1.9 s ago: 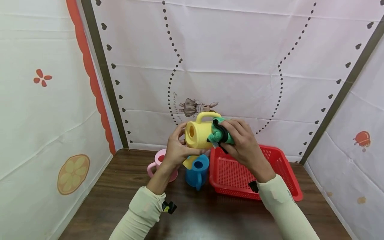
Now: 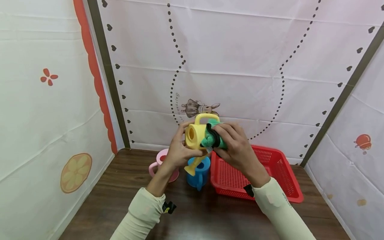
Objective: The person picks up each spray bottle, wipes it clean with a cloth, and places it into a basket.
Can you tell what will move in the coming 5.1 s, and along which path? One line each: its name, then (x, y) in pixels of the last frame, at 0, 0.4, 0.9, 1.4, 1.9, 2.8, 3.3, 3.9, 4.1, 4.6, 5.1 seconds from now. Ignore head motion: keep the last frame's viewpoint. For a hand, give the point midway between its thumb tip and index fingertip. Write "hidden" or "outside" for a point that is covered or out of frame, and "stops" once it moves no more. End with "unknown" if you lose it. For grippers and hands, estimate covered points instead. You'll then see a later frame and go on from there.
green cloth with black trim: (212, 137) (202, 140) (214, 137) (227, 134) (206, 139) (226, 136) (212, 136) (210, 136) (220, 134) (219, 135) (203, 137)
left hand: (192, 136) (195, 138) (192, 139) (190, 139) (193, 143) (185, 140) (193, 137) (190, 137) (186, 135) (186, 136) (189, 138)
right hand: (204, 138) (193, 145) (206, 140) (218, 133) (199, 141) (218, 134) (205, 138) (202, 142) (211, 137) (210, 138) (196, 143)

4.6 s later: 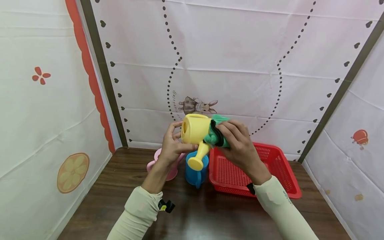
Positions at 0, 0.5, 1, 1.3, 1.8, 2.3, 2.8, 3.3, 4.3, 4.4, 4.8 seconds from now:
yellow watering can: (196, 130) (190, 131) (192, 131) (189, 135) (200, 144) (208, 169) (194, 139) (204, 151) (193, 140) (192, 140) (196, 140)
green cloth with black trim: (217, 133) (200, 135) (216, 135) (220, 141) (219, 134) (201, 140) (209, 143) (217, 138) (203, 146) (203, 146) (217, 142)
left hand: (183, 134) (187, 136) (179, 133) (181, 133) (197, 143) (200, 143) (193, 139) (200, 148) (197, 138) (195, 138) (192, 139)
right hand: (208, 136) (193, 141) (208, 138) (213, 139) (210, 130) (195, 140) (202, 144) (208, 135) (195, 146) (195, 147) (208, 140)

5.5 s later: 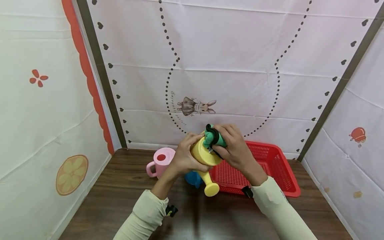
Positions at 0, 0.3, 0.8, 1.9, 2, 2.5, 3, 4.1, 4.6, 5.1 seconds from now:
yellow watering can: (205, 153) (203, 153) (202, 133) (204, 154) (204, 155) (192, 146) (181, 136) (182, 136) (184, 137) (185, 138)
green cloth with black trim: (214, 138) (209, 139) (194, 151) (210, 137) (209, 138) (202, 147) (218, 143) (210, 146) (208, 148) (208, 145)
left hand: (202, 151) (202, 151) (192, 137) (201, 151) (201, 152) (197, 145) (173, 130) (174, 130) (177, 130) (178, 131)
right hand: (204, 136) (199, 139) (185, 154) (200, 135) (199, 136) (193, 149) (209, 141) (203, 146) (199, 149) (201, 143)

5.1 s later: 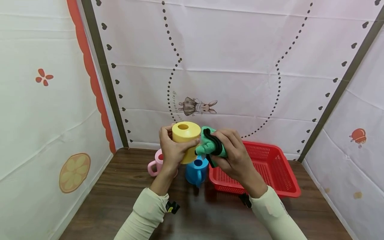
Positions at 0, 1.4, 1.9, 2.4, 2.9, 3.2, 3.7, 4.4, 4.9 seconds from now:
yellow watering can: (187, 138) (191, 138) (192, 139) (205, 137) (237, 152) (257, 165) (257, 171) (253, 171) (249, 175)
green cloth with black trim: (210, 144) (213, 144) (222, 148) (240, 133) (231, 123) (223, 124) (217, 129) (216, 130) (213, 130)
left hand: (180, 131) (182, 132) (184, 132) (198, 131) (231, 145) (251, 160) (250, 168) (246, 169) (224, 147)
right hand: (203, 143) (207, 142) (214, 145) (231, 129) (222, 117) (213, 119) (207, 123) (206, 125) (203, 123)

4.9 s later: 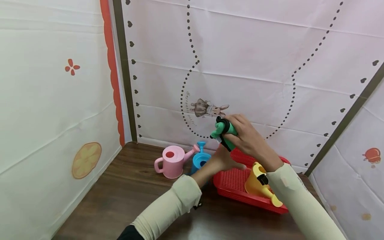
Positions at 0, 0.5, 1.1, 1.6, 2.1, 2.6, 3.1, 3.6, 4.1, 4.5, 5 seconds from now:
green cloth with black trim: (224, 133) (226, 133) (228, 135) (228, 137) (231, 135) (243, 122) (235, 126) (220, 133) (225, 138) (236, 132) (223, 130)
pink watering can: (173, 161) (173, 161) (173, 161) (176, 160) (182, 138) (216, 133) (230, 141) (230, 153) (221, 138) (223, 135) (226, 145)
left hand: (233, 150) (180, 143) (161, 157) (167, 156) (171, 137) (205, 130) (222, 137) (219, 139) (212, 134) (213, 135) (219, 141)
right hand: (215, 125) (217, 126) (219, 129) (220, 131) (223, 129) (234, 116) (227, 120) (213, 127) (217, 133) (227, 126) (216, 125)

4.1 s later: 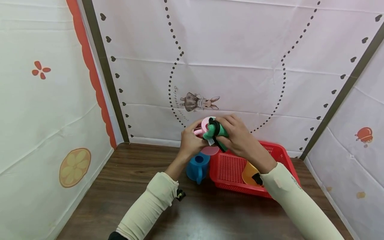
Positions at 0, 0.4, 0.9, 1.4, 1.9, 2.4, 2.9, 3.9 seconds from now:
green cloth with black trim: (215, 133) (227, 125) (214, 125) (209, 130) (220, 127) (220, 120) (206, 129) (232, 120)
pink watering can: (208, 135) (210, 133) (212, 142) (210, 149) (207, 132) (212, 135) (210, 149) (210, 135)
left hand: (203, 129) (204, 130) (210, 135) (205, 131) (202, 127) (206, 131) (203, 130) (201, 132)
right hand: (207, 128) (217, 119) (206, 119) (202, 127) (211, 124) (212, 115) (200, 126) (223, 121)

